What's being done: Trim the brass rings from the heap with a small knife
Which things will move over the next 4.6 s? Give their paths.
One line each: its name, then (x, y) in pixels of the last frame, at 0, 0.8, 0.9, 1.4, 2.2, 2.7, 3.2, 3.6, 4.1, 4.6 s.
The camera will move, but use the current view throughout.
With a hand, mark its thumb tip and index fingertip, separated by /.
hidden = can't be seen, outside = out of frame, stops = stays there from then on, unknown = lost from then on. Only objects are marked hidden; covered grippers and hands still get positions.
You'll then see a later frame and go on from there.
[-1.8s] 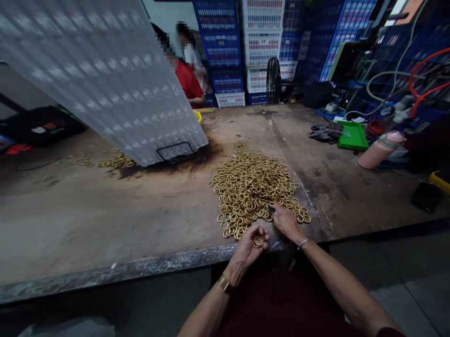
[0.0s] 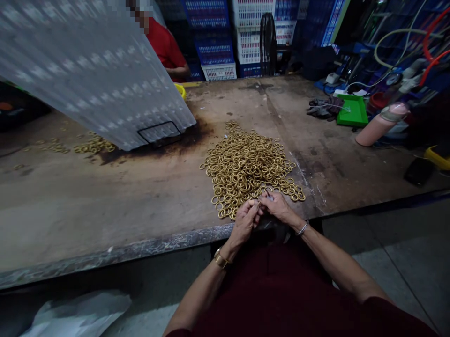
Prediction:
small dark knife: (269, 195) (271, 195) (271, 192) (268, 189) (271, 199) (271, 198) (263, 206) (271, 196) (264, 190) (270, 189)
brass ring: hidden hidden hidden hidden (262, 200) (260, 203) (257, 206) (258, 209) hidden hidden
left hand: (259, 203)/(259, 209) (258, 208)/(257, 214) (256, 208)/(255, 214) (252, 206)/(253, 212) (262, 202)/(260, 201) (262, 206)/(259, 211) (258, 205)/(256, 210) (256, 209)/(254, 214) (251, 211)/(250, 210) (254, 205)/(253, 204)
right hand: (259, 197)/(262, 204) (272, 200)/(268, 196) (271, 195)/(270, 192) (266, 192)/(267, 189) (264, 200)/(263, 202) (262, 201)/(264, 206) (264, 209)/(261, 212) (273, 201)/(268, 198) (264, 193)/(264, 190) (268, 192)/(267, 193)

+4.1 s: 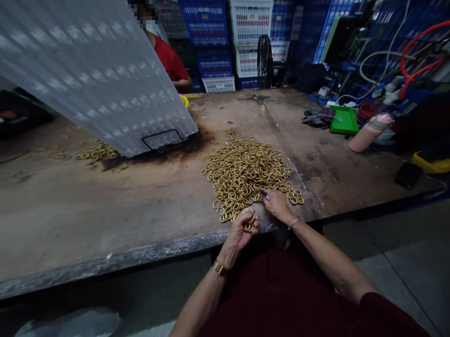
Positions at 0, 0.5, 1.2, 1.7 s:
small dark knife: (264, 194) (270, 192) (270, 202) (272, 203)
left hand: (252, 213)/(252, 213) (255, 207)/(254, 207) (263, 209)/(262, 210) (261, 208)/(259, 210)
right hand: (264, 197)/(264, 194) (268, 195)/(267, 197) (261, 204)/(265, 208) (266, 204)/(266, 208)

